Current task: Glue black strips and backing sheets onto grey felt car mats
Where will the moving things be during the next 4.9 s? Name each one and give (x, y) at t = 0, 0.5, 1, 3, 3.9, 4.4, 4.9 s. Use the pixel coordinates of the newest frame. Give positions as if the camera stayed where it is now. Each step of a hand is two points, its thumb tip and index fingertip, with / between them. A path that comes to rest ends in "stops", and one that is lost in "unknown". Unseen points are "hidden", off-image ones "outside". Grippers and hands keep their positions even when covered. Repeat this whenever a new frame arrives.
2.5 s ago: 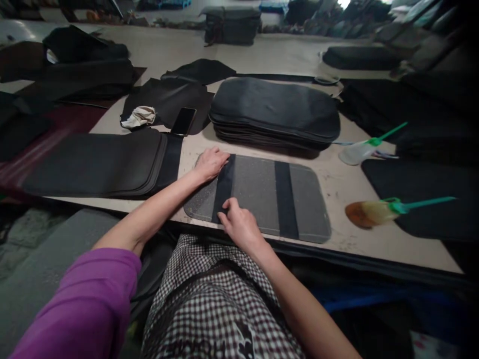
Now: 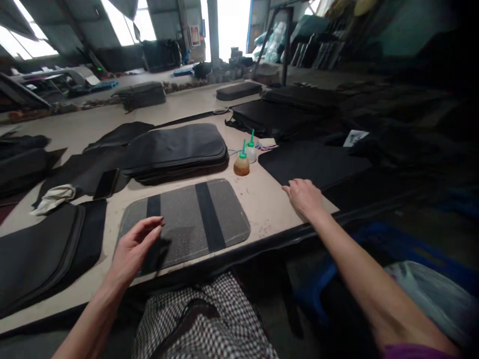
black backing sheet with printed lettering: (311, 166) (311, 161) (316, 157) (315, 159) (293, 209) (273, 229) (258, 229)
left hand: (161, 229)/(161, 220) (161, 237)/(161, 227) (172, 242)/(173, 231) (204, 242)/(206, 236) (261, 234)/(252, 214) (256, 244)/(248, 225) (197, 242)/(201, 227)
right hand: (286, 187)/(290, 189) (286, 180)/(296, 179) (297, 177)/(305, 177) (315, 155)/(313, 166) (262, 240)/(260, 244) (328, 196)/(337, 195) unknown

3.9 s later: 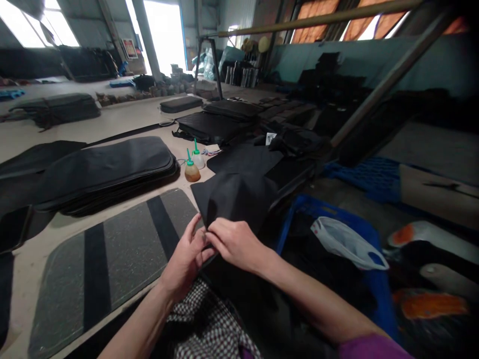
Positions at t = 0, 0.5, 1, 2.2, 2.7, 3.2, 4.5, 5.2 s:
black backing sheet with printed lettering: (236, 201) (229, 225) (197, 235) (144, 244) (128, 248) (124, 254) (141, 244) (135, 248)
left hand: (204, 229)/(201, 215) (204, 241)/(200, 226) (146, 259)/(150, 242) (42, 277)/(41, 264) (60, 288)/(46, 287) (56, 292)/(33, 291) (51, 296)/(39, 286) (53, 297)/(31, 284)
right hand: (209, 235)/(209, 240) (260, 185)/(265, 182) unknown

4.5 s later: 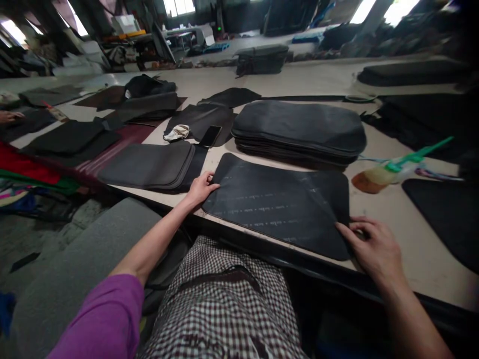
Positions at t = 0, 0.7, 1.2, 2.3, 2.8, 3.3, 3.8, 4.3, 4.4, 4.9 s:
black backing sheet with printed lettering: (277, 203) (271, 202) (271, 204) (268, 202) (266, 203) (268, 204) (269, 203) (290, 177) (296, 151) (301, 122)
left hand: (218, 186)/(216, 176) (218, 187)/(215, 172) (219, 187)/(222, 181) (241, 191)/(240, 172) (230, 179)/(228, 165) (232, 171)/(228, 162) (222, 185)/(220, 185) (229, 142)/(229, 138) (235, 122)/(234, 122) (223, 117)/(218, 111)
right hand: (341, 226)/(349, 231) (342, 225)/(352, 223) (343, 227)/(329, 213) (316, 206)/(332, 191) (328, 203)/(342, 193) unknown

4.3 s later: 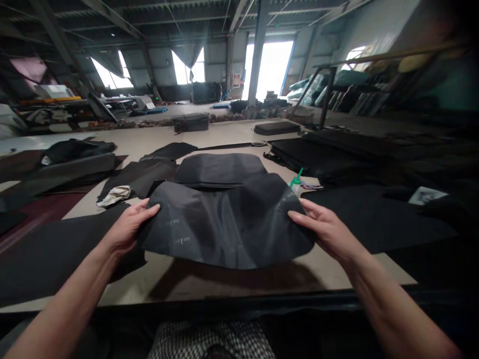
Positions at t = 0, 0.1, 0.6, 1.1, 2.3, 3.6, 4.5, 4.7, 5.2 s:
amber glue bottle with green nozzle: (295, 187) (295, 187) (295, 187) (295, 187) (295, 187) hidden (243, 226) (200, 245) (149, 271)
black backing sheet with printed lettering: (226, 223) (224, 200) (222, 173) stops
plain dark felt mat: (52, 254) (52, 254) (52, 254) (60, 253) (96, 155) (215, 250) stops
left hand: (161, 209)/(164, 202) (165, 189)/(167, 185) (160, 177)/(155, 172) (116, 242)/(109, 235) (21, 158)/(23, 130) (208, 263)/(211, 240) (202, 266)/(200, 240) (211, 280)/(209, 251) (211, 279)/(206, 252)
right hand: (290, 214)/(281, 199) (284, 192)/(277, 181) (264, 191)/(265, 181) (263, 251)/(258, 243) (261, 240)/(246, 240) unknown

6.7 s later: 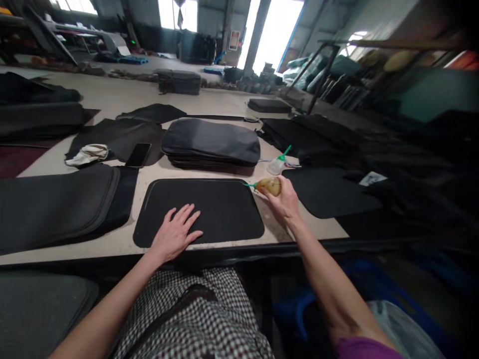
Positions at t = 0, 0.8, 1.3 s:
amber glue bottle with green nozzle: (269, 186) (295, 249) (212, 240)
left hand: (201, 232)/(201, 213) (199, 232)/(200, 213) (139, 210)/(152, 195)
right hand: (263, 189)/(273, 178) (291, 254)/(300, 238) (208, 246)/(217, 228)

